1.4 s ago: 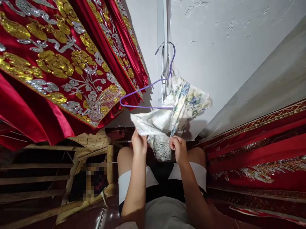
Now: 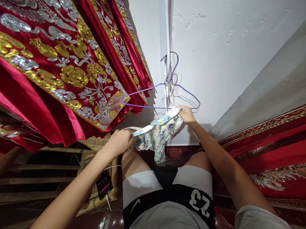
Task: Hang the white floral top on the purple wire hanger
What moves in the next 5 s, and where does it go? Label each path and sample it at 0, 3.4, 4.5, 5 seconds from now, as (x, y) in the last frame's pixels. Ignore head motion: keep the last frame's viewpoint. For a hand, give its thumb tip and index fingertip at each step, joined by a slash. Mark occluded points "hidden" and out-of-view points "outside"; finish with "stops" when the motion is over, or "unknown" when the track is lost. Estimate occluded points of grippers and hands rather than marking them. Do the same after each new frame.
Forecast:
white floral top: (160, 132) (155, 126) (170, 125) (162, 120)
left hand: (134, 135)/(133, 139) (158, 152)/(156, 143) (174, 141)/(172, 140) (131, 92)/(134, 94)
right hand: (179, 112)/(178, 113) (166, 149)/(168, 157) (170, 97)/(168, 105) (168, 115)/(169, 122)

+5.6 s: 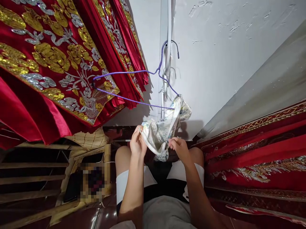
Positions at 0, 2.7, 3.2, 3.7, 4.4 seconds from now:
white floral top: (165, 129) (169, 116) (125, 158) (157, 120) (159, 123)
purple wire hanger: (151, 83) (158, 76) (114, 124) (183, 83) (169, 85)
left hand: (141, 128)/(143, 133) (127, 91)/(130, 88) (126, 89)/(136, 105) unknown
right hand: (168, 139)/(169, 147) (231, 80)/(208, 77) (161, 138)/(152, 115) (195, 111)/(200, 89) (166, 145)/(171, 153)

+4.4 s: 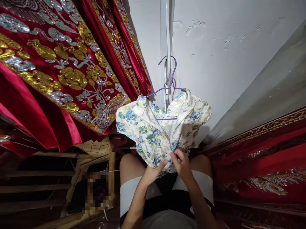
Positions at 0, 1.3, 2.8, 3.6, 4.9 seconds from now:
white floral top: (163, 130) (169, 125) (176, 156) (166, 140) (154, 136)
left hand: (168, 161)/(166, 153) (166, 144)/(167, 142) (179, 157)/(182, 148) (132, 141)/(130, 146) (119, 104)/(126, 101)
right hand: (169, 153)/(175, 161) (176, 105)/(176, 115) unknown

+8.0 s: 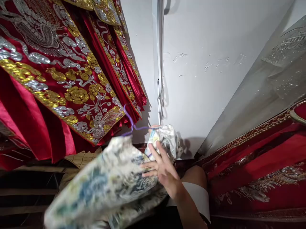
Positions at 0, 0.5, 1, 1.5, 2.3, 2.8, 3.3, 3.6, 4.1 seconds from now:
white floral top: (120, 178) (149, 143) (151, 139) (152, 139) (162, 135) (160, 136) (156, 144) (161, 158) (162, 172)
right hand: (161, 179)/(157, 143) (158, 167)/(155, 172) (164, 157)/(162, 163) (166, 158)/(169, 163) (164, 118)/(164, 125) (163, 120)/(163, 128) (162, 155)/(165, 163) (168, 145)/(165, 155) (160, 160)/(160, 160)

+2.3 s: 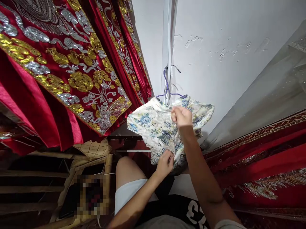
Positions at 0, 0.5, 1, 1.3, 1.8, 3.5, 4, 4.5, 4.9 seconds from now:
white floral top: (167, 128) (166, 129) (160, 137) (166, 151) (167, 164) hidden (168, 131) (142, 168) (129, 164)
purple wire hanger: (168, 99) (168, 99) (168, 99) (168, 99) (168, 99) hidden (164, 98) (119, 136) (142, 135)
left hand: (172, 156)/(173, 160) (166, 113)/(168, 112) (127, 136)/(126, 136) (165, 152)/(166, 157) (162, 158)/(158, 161) unknown
right hand: (171, 111)/(171, 118) (170, 113)/(170, 121) (167, 148)/(170, 156) (173, 139)/(169, 148) (165, 153)/(166, 154) unknown

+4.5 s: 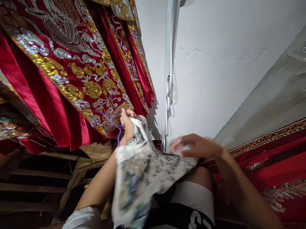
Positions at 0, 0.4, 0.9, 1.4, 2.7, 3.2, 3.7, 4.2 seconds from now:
white floral top: (143, 170) (130, 166) (161, 132) (162, 135) (163, 135) (163, 135) (163, 130) (170, 133)
purple wire hanger: (122, 138) (145, 138) (171, 99) (173, 105) stops
left hand: (124, 105)/(132, 117) (164, 124)/(166, 119) (148, 148)/(147, 140) (161, 162)/(157, 151) (160, 164)/(157, 152) (160, 164)/(158, 155) (164, 161)/(162, 157) (170, 164)/(171, 168)
right hand: (179, 159)/(169, 152) (177, 143)/(175, 127) (193, 121)/(202, 106) (172, 160)/(171, 168) (171, 159)/(173, 164) (170, 160)/(170, 168) (167, 159)/(168, 167) (175, 112)/(175, 119)

